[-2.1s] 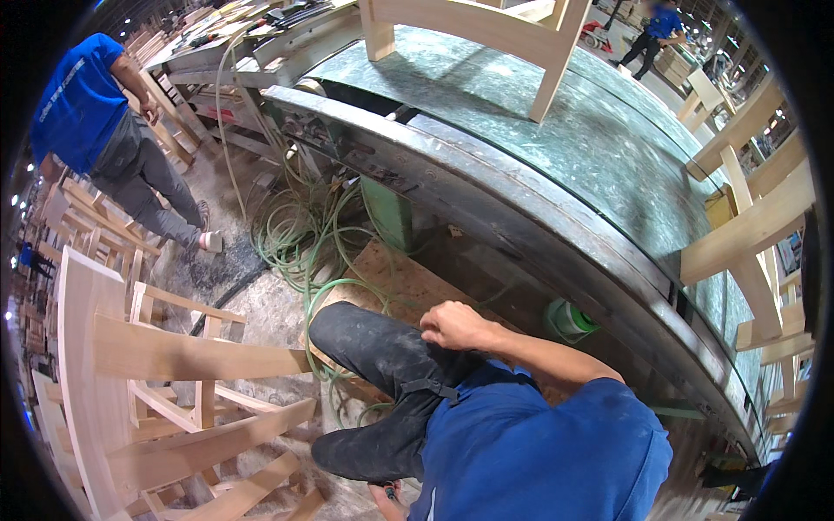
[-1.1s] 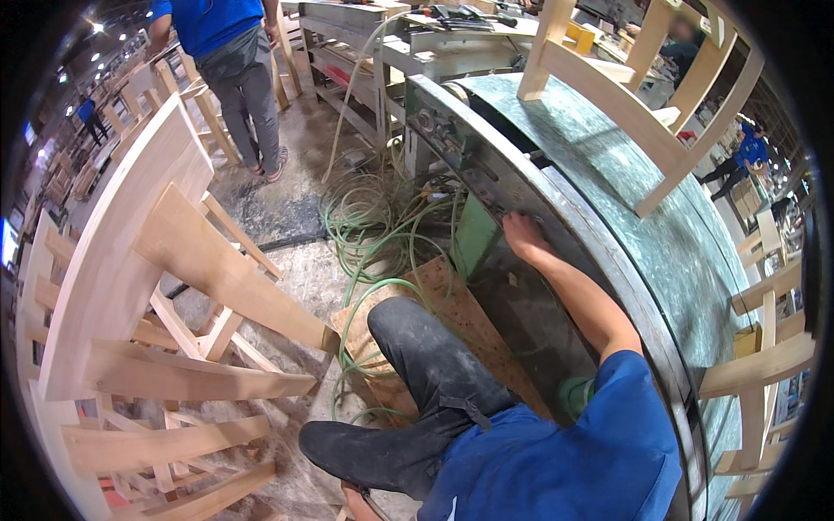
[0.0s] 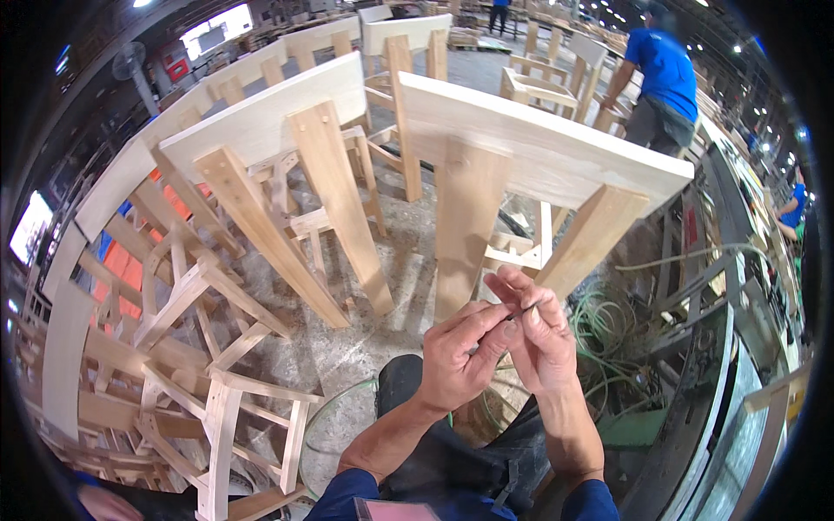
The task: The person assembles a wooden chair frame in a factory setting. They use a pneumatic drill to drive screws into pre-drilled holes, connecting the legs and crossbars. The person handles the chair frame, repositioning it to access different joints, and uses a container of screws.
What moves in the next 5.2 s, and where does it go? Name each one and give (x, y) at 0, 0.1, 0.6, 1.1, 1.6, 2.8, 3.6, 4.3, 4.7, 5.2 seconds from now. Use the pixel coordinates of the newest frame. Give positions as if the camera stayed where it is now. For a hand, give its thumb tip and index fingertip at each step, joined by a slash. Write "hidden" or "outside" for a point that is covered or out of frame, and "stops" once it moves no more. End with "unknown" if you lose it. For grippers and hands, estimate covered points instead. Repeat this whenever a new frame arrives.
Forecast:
thin metal pick tool: (519, 310) (524, 294) (458, 177) (457, 170) (454, 166) hidden (457, 170) stops
left hand: (519, 330)/(511, 302) (519, 309)/(510, 287) (460, 177)/(455, 175) (459, 173)/(456, 173) (453, 167)/(454, 165) (472, 172)/(466, 177) (463, 176)/(456, 168) (465, 175)/(460, 171) (472, 175)/(468, 172) (459, 165)/(458, 165)
right hand: (530, 319)/(527, 307) (528, 297)/(523, 281) (535, 95)/(562, 123) (532, 100)/(561, 135) (534, 100)/(561, 133) (537, 98)/(559, 121) (538, 99)/(563, 126) (538, 98)/(564, 122) stops

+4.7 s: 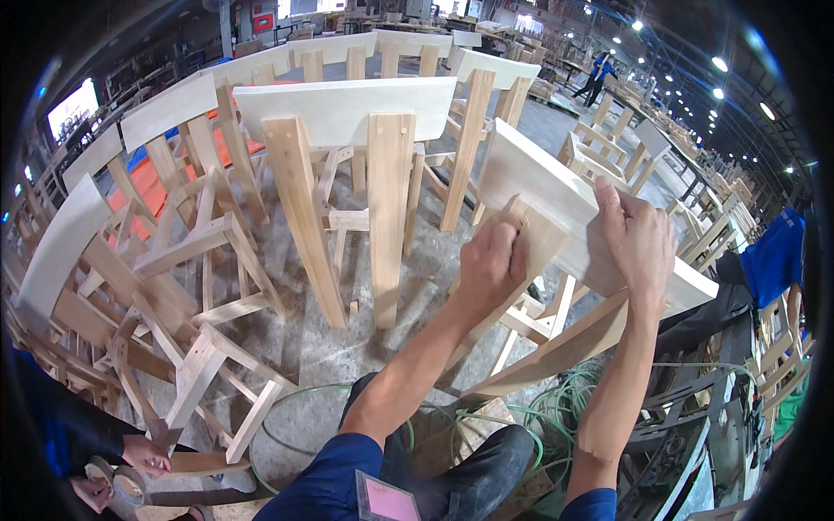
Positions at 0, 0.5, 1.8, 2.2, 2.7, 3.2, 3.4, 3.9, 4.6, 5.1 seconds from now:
thin metal pick tool: (510, 224) (511, 222) (509, 219) (505, 215) (512, 214) (519, 224) (521, 223) (514, 221) (521, 225) (527, 227)
left hand: (518, 232)/(516, 228) (510, 219)/(508, 217) (506, 221)/(511, 220) (503, 220)/(502, 212) (501, 213)/(509, 211) (516, 222)/(517, 216) (508, 222)/(516, 221) (518, 225)/(517, 215) (520, 226)/(519, 216) (525, 235)/(523, 222)
right hand: (603, 181)/(616, 208) (604, 181)/(618, 207) (602, 181)/(618, 203) (603, 180)/(619, 207) (608, 180)/(625, 211) (609, 177)/(631, 215) (612, 180)/(634, 215) (609, 176)/(632, 215) (618, 176)/(641, 218) (630, 175)/(654, 217)

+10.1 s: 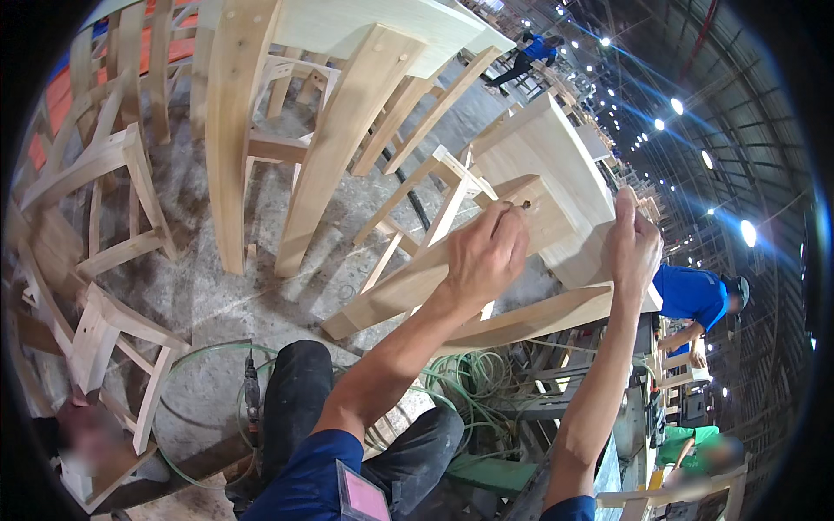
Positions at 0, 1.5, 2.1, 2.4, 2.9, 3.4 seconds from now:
thin metal pick tool: (519, 207) (515, 190) (422, 382) (414, 410) hidden hidden
left hand: (521, 223)/(522, 218) (511, 192)/(505, 211) (416, 384)/(398, 386) (263, 343)/(250, 341) (280, 381)/(265, 373) (308, 405)/(296, 403)
right hand: (625, 191)/(619, 220) (616, 197)/(612, 214) (411, 408)/(405, 393) (415, 415)/(416, 409) (421, 439)/(424, 434) (430, 441)/(438, 426)

